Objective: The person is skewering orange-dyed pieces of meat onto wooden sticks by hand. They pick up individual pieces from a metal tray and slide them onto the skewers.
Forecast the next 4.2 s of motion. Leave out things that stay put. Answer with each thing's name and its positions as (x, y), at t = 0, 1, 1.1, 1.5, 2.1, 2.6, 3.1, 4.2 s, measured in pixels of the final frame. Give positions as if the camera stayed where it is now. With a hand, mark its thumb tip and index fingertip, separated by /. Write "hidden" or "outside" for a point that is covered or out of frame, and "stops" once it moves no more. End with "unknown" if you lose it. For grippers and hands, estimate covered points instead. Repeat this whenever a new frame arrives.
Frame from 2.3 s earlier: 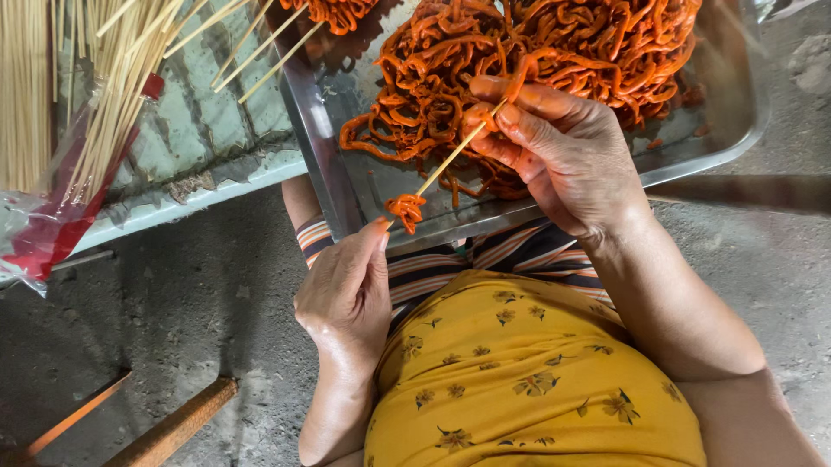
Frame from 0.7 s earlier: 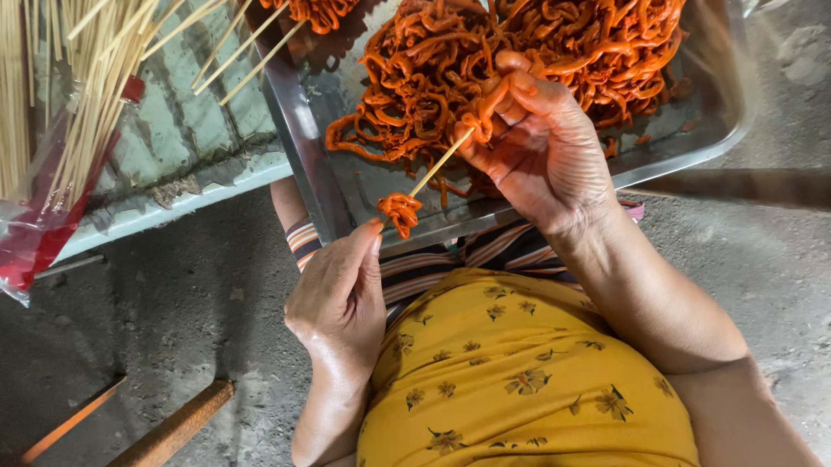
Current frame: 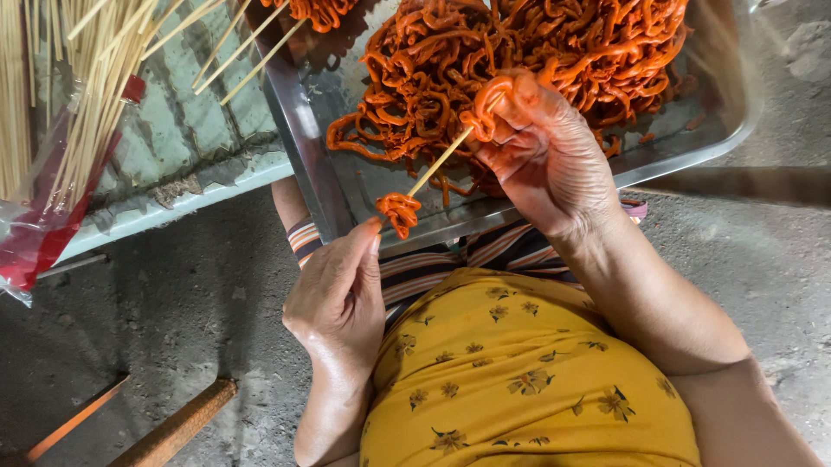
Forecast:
orange meat strand: (488, 104) (464, 122) (462, 121) (468, 122) (469, 123) (478, 119) (472, 125) (462, 113)
right hand: (538, 89)/(516, 85) (522, 116)/(493, 99) (529, 99)/(507, 101) (515, 106)/(507, 97) (511, 114)/(519, 92) (512, 115)/(513, 94) (529, 86)/(516, 71) (536, 85)/(515, 81)

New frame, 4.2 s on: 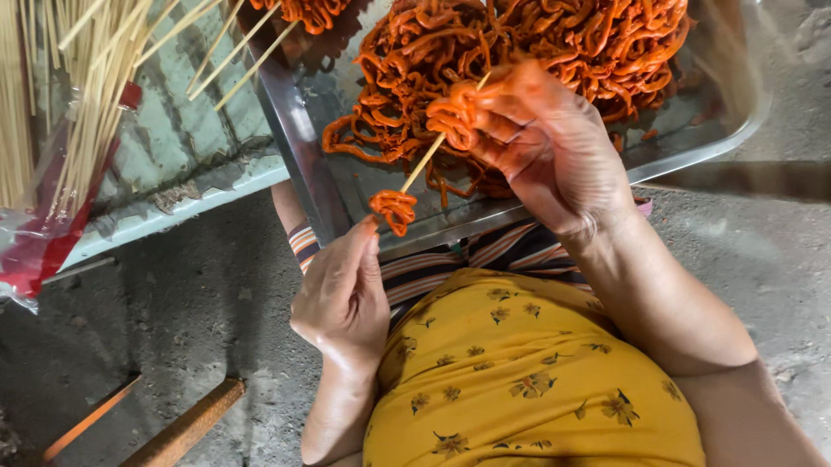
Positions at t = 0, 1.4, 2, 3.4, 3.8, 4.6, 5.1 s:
wooden skewer with orange meat: (430, 152) (441, 164) (453, 168) (446, 156) stops
orange meat strand: (457, 114) (476, 126) (488, 130) (481, 118) (482, 114) stops
right hand: (531, 85)/(510, 81) (520, 107)/(518, 106) (538, 60)/(504, 55) (531, 97)/(525, 83) (544, 93)/(530, 81) (538, 86)/(528, 67) (523, 103)/(532, 81)

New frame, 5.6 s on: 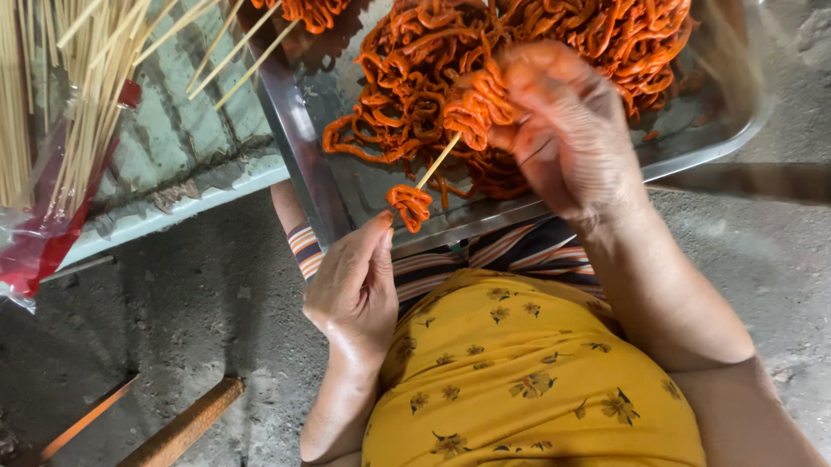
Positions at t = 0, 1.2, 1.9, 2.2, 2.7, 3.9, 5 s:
wooden skewer with orange meat: (448, 148) (455, 141) (448, 135) (449, 135) (447, 139) (349, 124) (353, 122)
orange meat strand: (476, 106) (447, 149) (431, 157) (431, 162) (425, 163) (337, 157) (337, 158)
left hand: (387, 229)/(378, 217) (393, 227)/(385, 212) (395, 228)/(386, 214) (396, 229)/(386, 211) (385, 224)/(378, 211) (316, 230)/(303, 220) (315, 231)/(301, 221)
right hand: (525, 79)/(517, 67) (443, 174)/(435, 140) (477, 144)/(442, 122) (453, 146)/(435, 133) (434, 177)/(428, 142) (486, 64)/(481, 41) (622, 79)/(599, 56)

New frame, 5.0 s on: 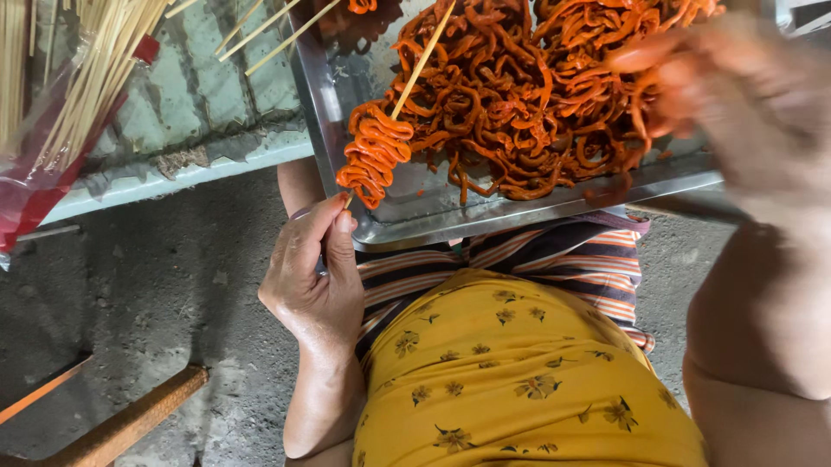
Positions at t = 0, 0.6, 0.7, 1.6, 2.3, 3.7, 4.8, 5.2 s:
wooden skewer with orange meat: (399, 106) (405, 112) (406, 111) (433, 125) (455, 139) (456, 152) (434, 142) (449, 143)
orange meat strand: (378, 140) (385, 144) (387, 139) (412, 156) (431, 166) (427, 179) (404, 174) (421, 173)
orange meat strand: (645, 97) (575, 65) (573, 66) (597, 66) (536, 121) (535, 108) (531, 93) (526, 92)
left hand: (346, 212)/(335, 200) (351, 212)/(341, 199) (353, 209)/(343, 196) (369, 216)/(360, 206) (383, 219)/(371, 206) (381, 226)/(372, 211) (366, 223)/(355, 212) (375, 220)/(365, 212)
right hand: (665, 92)/(644, 69) (659, 60)/(681, 37) (657, 94)/(680, 86) (662, 117)/(671, 91) (538, 113)/(549, 54) (557, 81)/(532, 86) (577, 93)/(581, 80) (567, 71)/(551, 61)

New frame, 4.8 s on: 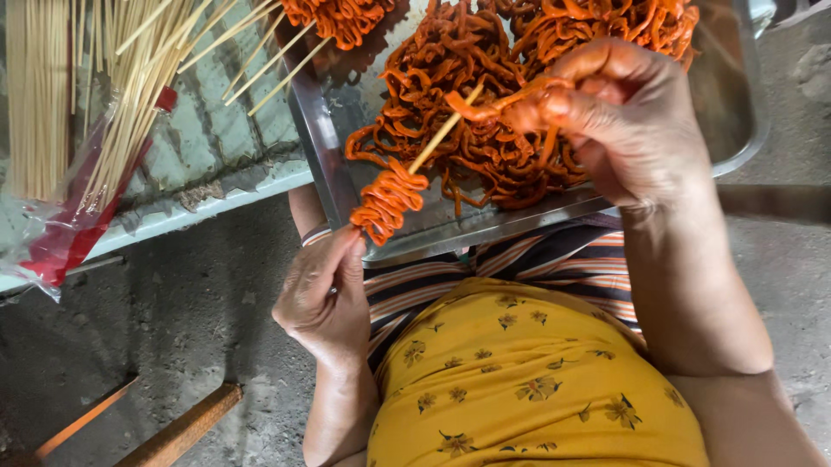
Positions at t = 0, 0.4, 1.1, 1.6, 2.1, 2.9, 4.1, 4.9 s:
wooden skewer with orange meat: (421, 158) (434, 158) (438, 166) (444, 169) (446, 167) (436, 149) (456, 159) (457, 163)
orange meat strand: (395, 191) (410, 189) (414, 193) (420, 197) (421, 196) (412, 180) (430, 189) (432, 191)
orange meat strand: (506, 106) (502, 105) (504, 111) (510, 119) (504, 110) (480, 111) (509, 118) (517, 128)
left hand: (362, 239)/(349, 230) (370, 236)/(358, 229) (372, 243)/(361, 233) (377, 242)/(369, 234) (380, 245)/(370, 234) (373, 231)/(362, 221) (386, 241)/(377, 227) (388, 238)/(380, 226)
right hand: (550, 103)/(553, 91) (539, 83)/(524, 74) (521, 105)/(521, 86) (536, 90)/(516, 82) (520, 106)/(524, 93) (508, 154)/(508, 113) (545, 97)/(551, 79) (550, 88)/(528, 88)

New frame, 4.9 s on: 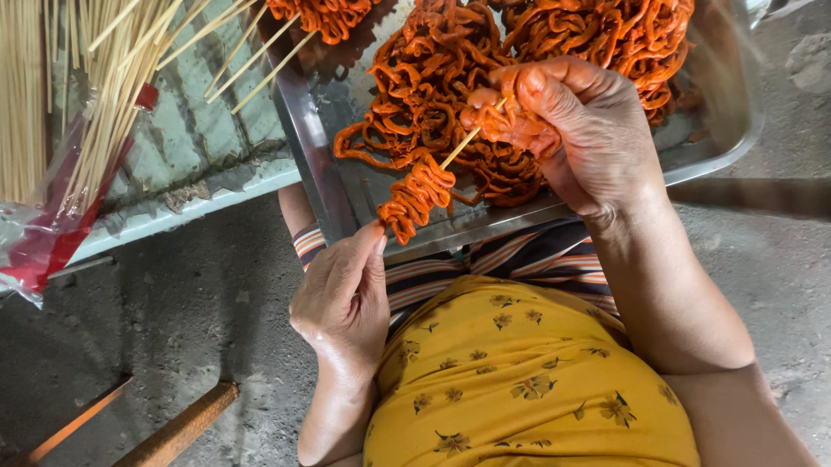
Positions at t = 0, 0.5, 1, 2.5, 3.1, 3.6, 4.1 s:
orange meat strand: (509, 122) (502, 122) (495, 126) (502, 117) (491, 107) stops
right hand: (542, 80)/(520, 80) (536, 95)/(514, 84) (518, 96)/(502, 91) (548, 92)/(541, 78) (548, 74)/(527, 77) (542, 87)/(529, 81) (529, 94)/(525, 87)

